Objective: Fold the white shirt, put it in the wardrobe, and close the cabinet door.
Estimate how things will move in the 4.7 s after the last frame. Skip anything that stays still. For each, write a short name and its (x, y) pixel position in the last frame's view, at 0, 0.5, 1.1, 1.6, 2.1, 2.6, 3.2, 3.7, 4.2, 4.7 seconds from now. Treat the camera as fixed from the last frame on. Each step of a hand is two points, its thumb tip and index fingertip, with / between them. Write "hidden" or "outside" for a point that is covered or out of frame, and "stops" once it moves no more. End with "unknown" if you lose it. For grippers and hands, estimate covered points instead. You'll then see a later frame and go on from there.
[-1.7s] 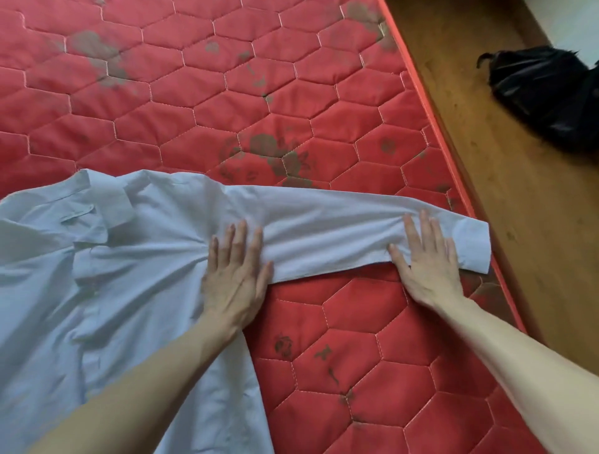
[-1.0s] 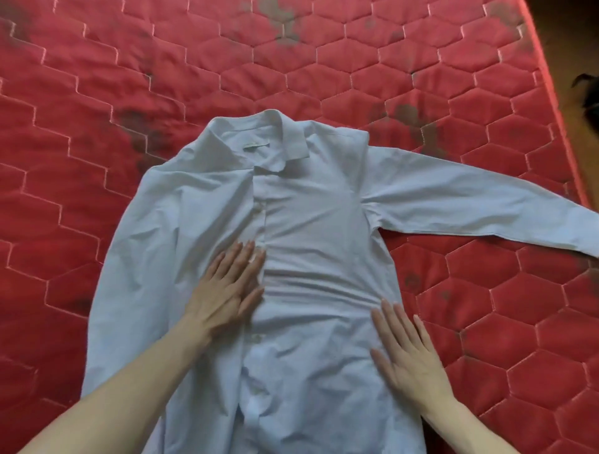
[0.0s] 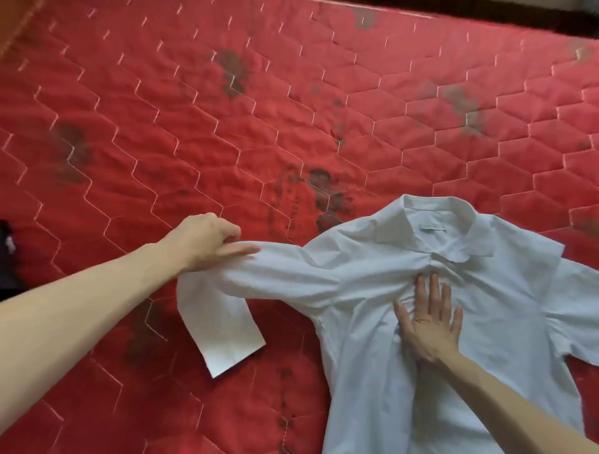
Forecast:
white button-up shirt: (445, 384) (425, 356) (410, 338) (389, 337) (400, 339) (397, 338) (409, 369) (427, 398) (439, 435) outside
left hand: (257, 243)/(222, 249) (227, 257)/(221, 263) (165, 249)/(169, 241) (76, 251)/(83, 244) (158, 253)/(145, 228) (155, 246)/(134, 225) outside outside outside outside
right hand: (396, 301)/(420, 275) (341, 245)/(333, 231) (331, 238)/(302, 216) (288, 244)/(292, 217) (289, 320)/(292, 286) (278, 338)/(271, 304) outside outside outside outside

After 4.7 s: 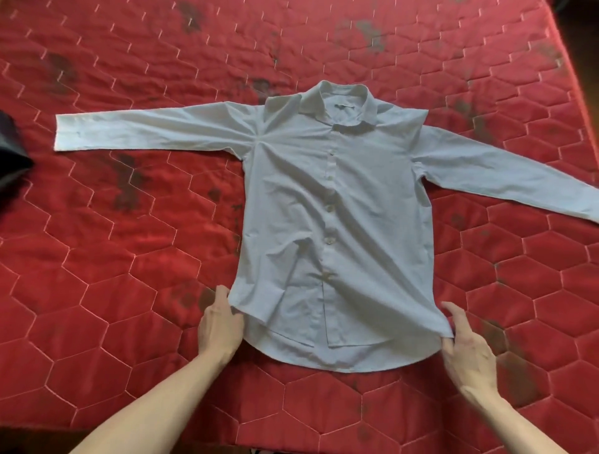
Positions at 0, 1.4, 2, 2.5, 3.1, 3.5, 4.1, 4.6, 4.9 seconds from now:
white button-up shirt: (335, 220) (331, 239) (345, 232) (356, 224) (353, 193) (343, 194) (323, 186) (316, 179) (305, 166)
left hand: (235, 311)/(231, 302) (301, 285)/(297, 268) (420, 163)/(417, 148) (423, 162)/(412, 138) (409, 171)/(399, 149) (340, 139)/(346, 151) (249, 129)/(253, 148) (142, 136)/(118, 157) (117, 137)/(107, 138)
right hand: (443, 331)/(441, 305) (385, 274)/(389, 245) (543, 191)/(562, 215) (588, 198)/outside outside (393, 103)/(395, 98) (259, 158)/(268, 147) (251, 161)/(264, 141) (248, 156)/(263, 139)

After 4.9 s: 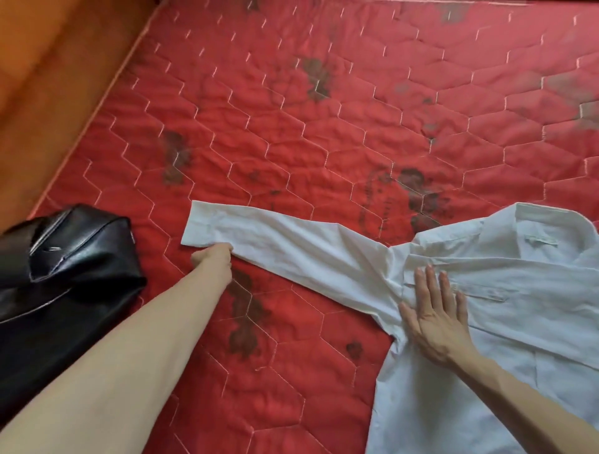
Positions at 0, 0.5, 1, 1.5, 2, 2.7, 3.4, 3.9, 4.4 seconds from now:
white button-up shirt: (524, 365) (536, 389) (594, 422) (564, 402) (546, 396) (541, 396) (531, 440) outside outside
left hand: (234, 248)/(224, 250) (243, 229)/(237, 234) (462, 308)/(470, 295) (488, 311)/(456, 272) (433, 266)/(428, 250) (444, 282)/(440, 258) outside outside outside
right hand: (407, 304)/(421, 269) (391, 290)/(418, 257) (491, 254)/(485, 262) outside outside outside outside outside outside

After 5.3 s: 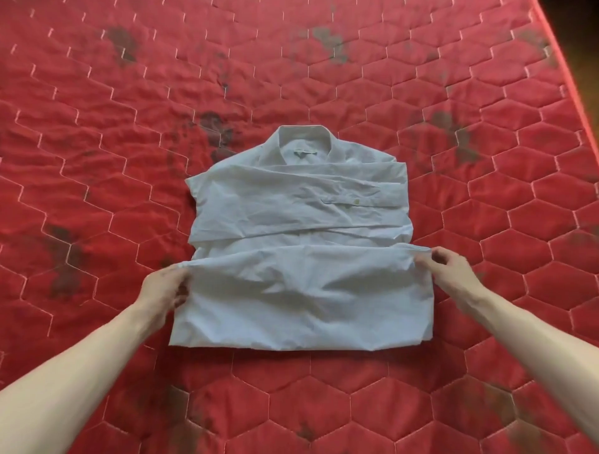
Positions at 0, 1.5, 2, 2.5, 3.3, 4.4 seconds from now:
white button-up shirt: (304, 248) (299, 241) (302, 239) (299, 243) (287, 235) (286, 207)
left hand: (192, 271)/(197, 271) (261, 296)/(259, 262) (201, 330)/(222, 292) (165, 359)/(213, 310) (163, 230)/(169, 230) (245, 189)/(242, 169)
right hand: (415, 258)/(415, 263) (364, 279)/(367, 249) (385, 347)/(376, 300) (430, 338)/(397, 313) (417, 233)/(411, 238) (331, 173)/(330, 154)

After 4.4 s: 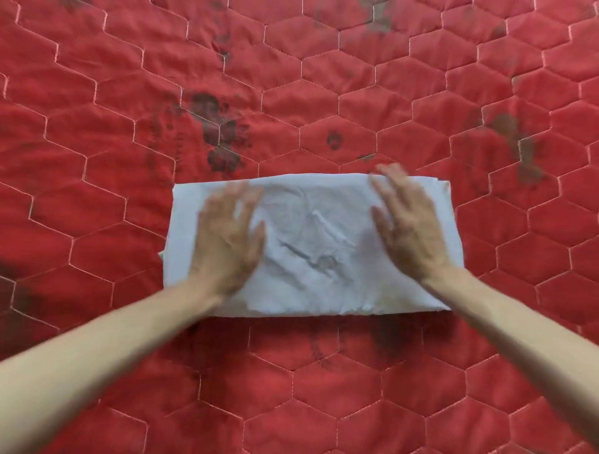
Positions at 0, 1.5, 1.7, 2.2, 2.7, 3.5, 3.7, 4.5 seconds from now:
white button-up shirt: (314, 245) (313, 245) (317, 250) (317, 249) (274, 253) (212, 252) (219, 251) (231, 249)
left hand: (259, 220)/(254, 188) (231, 250)/(218, 217) (228, 262)/(218, 227) (333, 306)/(335, 266) (296, 295)/(298, 276) (162, 264)/(169, 266) (155, 261)/(153, 275) (206, 259)/(203, 221)
right hand: (376, 203)/(376, 174) (384, 253)/(389, 218) (402, 256)/(413, 225) (421, 271)/(451, 269) (367, 271)/(373, 249) (220, 262)/(230, 241) (246, 227)/(261, 191) (253, 248)/(263, 211)

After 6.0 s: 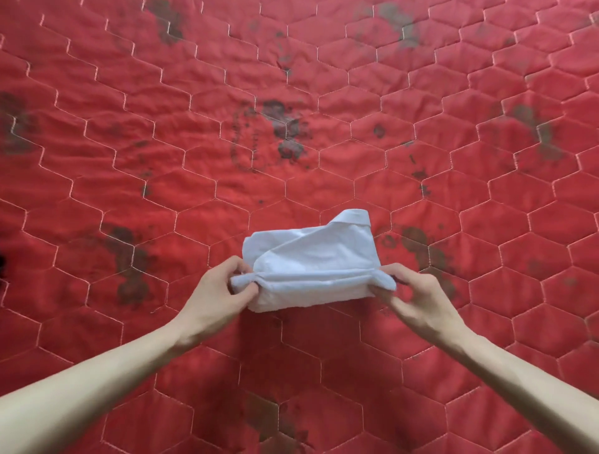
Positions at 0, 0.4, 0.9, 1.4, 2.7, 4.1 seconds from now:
white button-up shirt: (314, 265) (313, 254) (313, 241) (311, 245) (315, 250) hidden
left hand: (253, 286)/(251, 285) (275, 264)/(258, 255) (260, 225)/(248, 214) (293, 239)/(285, 211) (263, 240)/(269, 237) unknown
right hand: (376, 285)/(371, 280) (362, 230)/(367, 241) (363, 211)/(374, 212) (325, 227)/(336, 201) (382, 204)/(367, 215) unknown

